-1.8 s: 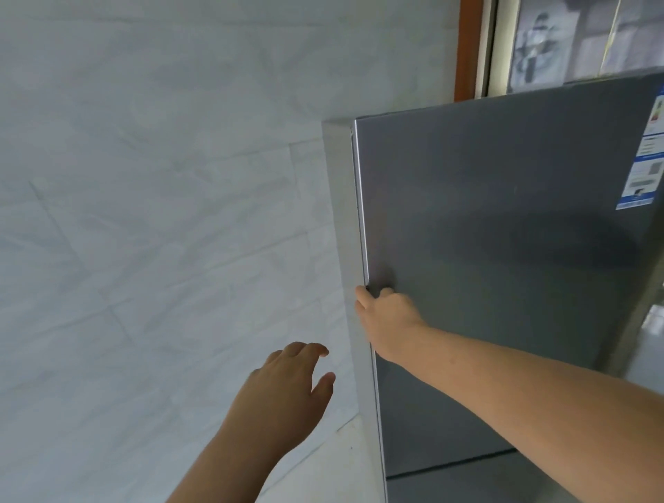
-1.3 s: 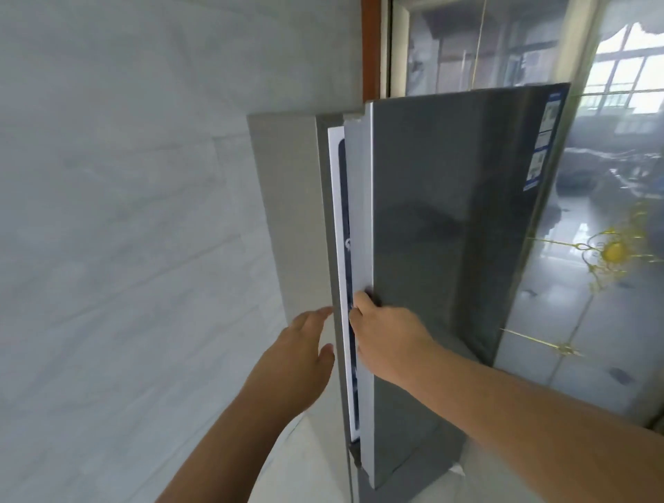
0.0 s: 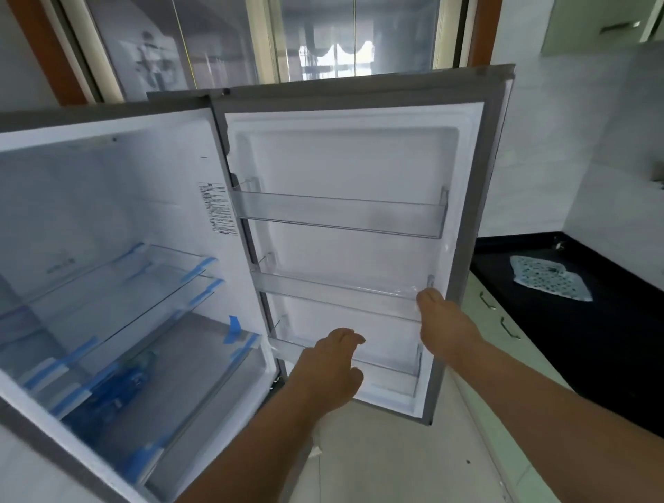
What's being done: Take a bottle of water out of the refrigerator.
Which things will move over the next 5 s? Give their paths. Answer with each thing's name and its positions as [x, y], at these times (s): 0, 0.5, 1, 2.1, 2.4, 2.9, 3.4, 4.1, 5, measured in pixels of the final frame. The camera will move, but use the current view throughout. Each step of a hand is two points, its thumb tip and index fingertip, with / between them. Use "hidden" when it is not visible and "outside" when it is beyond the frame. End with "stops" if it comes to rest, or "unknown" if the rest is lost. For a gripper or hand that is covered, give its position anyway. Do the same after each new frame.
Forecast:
blue water bottle: [112, 394] [112, 394] [112, 383] [163, 385] [188, 392] [182, 356] [189, 313] [217, 292] [311, 312]
left hand: [355, 367]/[361, 338] [271, 351]/[273, 338] [149, 397]/[115, 393] [156, 397]/[131, 386] [192, 406]/[168, 382] [195, 375]/[160, 355] [197, 335]/[171, 304] [222, 304]/[211, 265] [313, 323]/[319, 283]
right hand: [444, 329]/[428, 312] [318, 323]/[310, 304] [215, 357]/[212, 344] [188, 372]/[170, 349] [204, 400]/[178, 373] [195, 364]/[189, 304] [186, 364]/[181, 332] [223, 337]/[230, 300] [300, 360]/[321, 323]

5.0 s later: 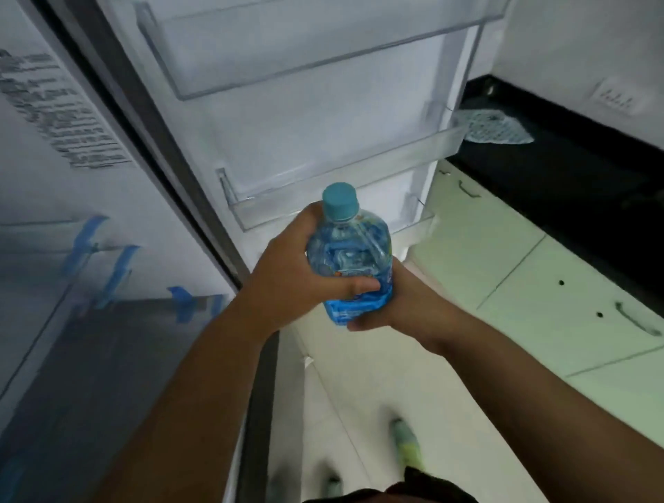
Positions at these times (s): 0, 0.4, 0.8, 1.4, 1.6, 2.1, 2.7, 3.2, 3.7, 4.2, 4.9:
blue water bottle: [351, 259] [596, 410] outside hidden hidden hidden hidden hidden outside outside outside
left hand: [381, 282]/[348, 210] [609, 455]/[612, 350] unknown
right hand: [349, 329]/[348, 266] [509, 453]/[543, 379] outside unknown

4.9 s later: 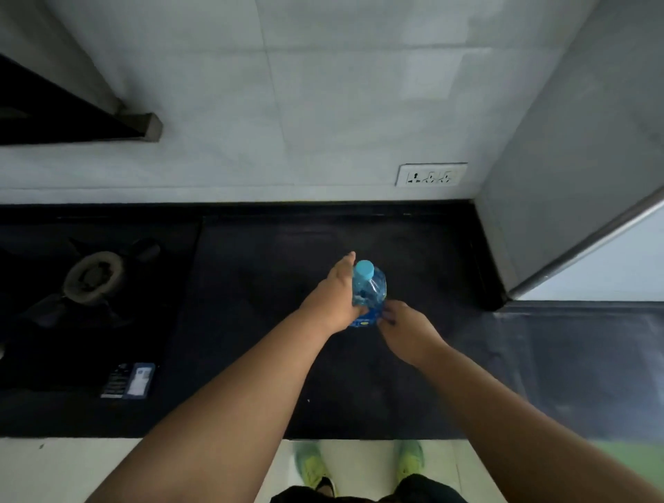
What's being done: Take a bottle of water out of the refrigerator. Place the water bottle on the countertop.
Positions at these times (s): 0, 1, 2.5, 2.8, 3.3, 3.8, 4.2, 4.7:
blue water bottle: [366, 294] [340, 428] hidden hidden hidden hidden hidden hidden
left hand: [365, 311]/[351, 253] outside unknown
right hand: [383, 319]/[382, 311] outside unknown

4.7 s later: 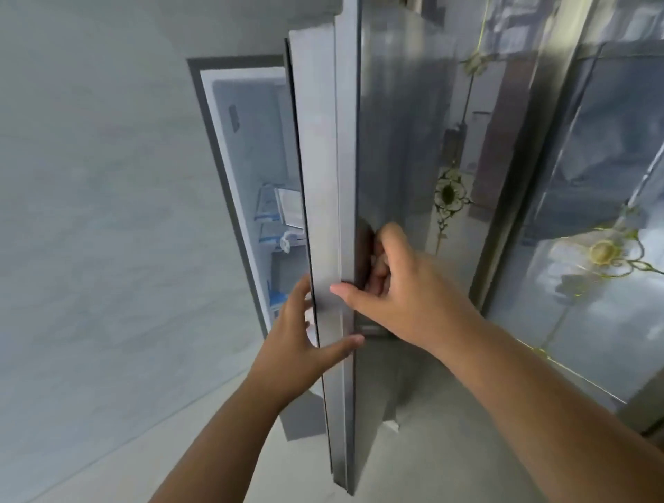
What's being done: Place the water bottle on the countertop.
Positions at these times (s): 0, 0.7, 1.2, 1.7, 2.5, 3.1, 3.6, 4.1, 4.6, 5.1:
gray refrigerator door: [368, 239] [360, 206] [364, 201] [357, 195] [367, 295] [367, 295] [367, 295] hidden hidden hidden
left hand: [362, 337]/[320, 274] [221, 242]/[216, 236] [219, 220]/[216, 217] [219, 217]/[216, 213] [227, 264]/[237, 248] [335, 442]/[345, 446] [483, 482]/[494, 485] [662, 408]/outside outside outside
right hand: [335, 289]/[376, 258] [256, 231]/[253, 194] [248, 215]/[249, 182] [256, 219]/[252, 193] [267, 288]/[281, 279] outside outside outside outside outside

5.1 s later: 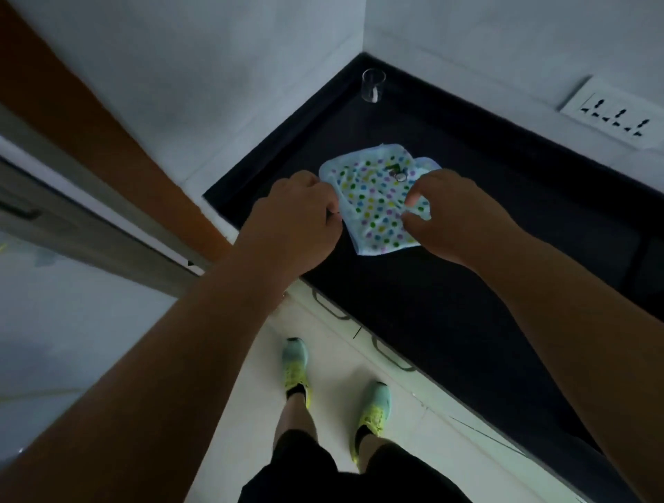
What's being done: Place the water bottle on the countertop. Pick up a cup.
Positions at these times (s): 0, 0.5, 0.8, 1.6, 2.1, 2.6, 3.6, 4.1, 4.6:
small clear cup with white handle: [372, 86] [372, 86] [372, 86] [359, 110] [378, 109] [431, 138] outside hidden hidden
left hand: [336, 210]/[334, 207] [354, 145]/[352, 145] [357, 135]/[356, 123] [361, 111]/[360, 121] [367, 111]/[369, 116] [406, 134]/[408, 134] outside unknown
right hand: [403, 215]/[405, 202] [377, 161]/[380, 156] [364, 134]/[374, 119] [352, 136]/[350, 135] [385, 139]/[387, 130] [410, 161]/[431, 123] outside unknown

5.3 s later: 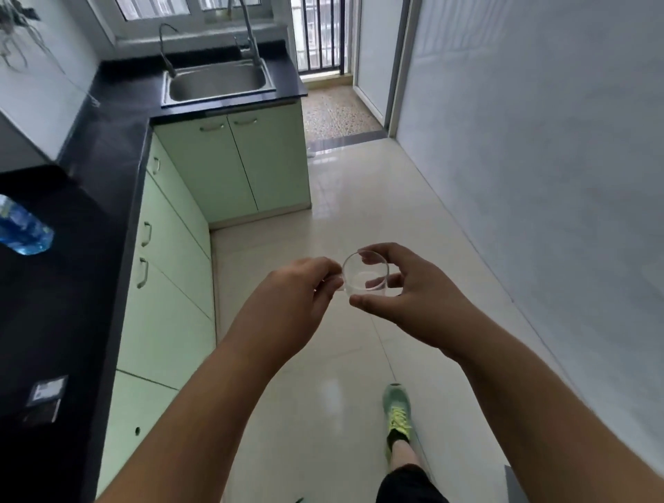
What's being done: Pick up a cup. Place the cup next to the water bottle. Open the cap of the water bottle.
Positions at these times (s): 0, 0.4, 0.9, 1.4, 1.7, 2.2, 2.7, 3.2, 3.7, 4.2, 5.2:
blue water bottle: [21, 228] [21, 228] [21, 228] [21, 228] [21, 228] [21, 228] [21, 228] [21, 228] outside outside outside
small clear cup with white handle: [365, 275] [311, 163] [188, 137] [88, 141] [57, 164] [50, 216] [60, 233] stops
left hand: [336, 277]/[338, 275] [292, 166]/[293, 169] [172, 143]/[176, 146] [77, 149]/[81, 153] [54, 172]/[55, 176] [47, 224]/[48, 228] [57, 241]/[58, 243] [27, 225]/outside [15, 206]/outside outside outside
right hand: [351, 298]/[358, 253] [309, 180]/[302, 151] [188, 148]/[181, 130] [97, 151]/[80, 140] [73, 171]/[49, 167] [66, 219]/[43, 220] [69, 231]/[54, 237] [29, 197]/[11, 197] outside outside outside

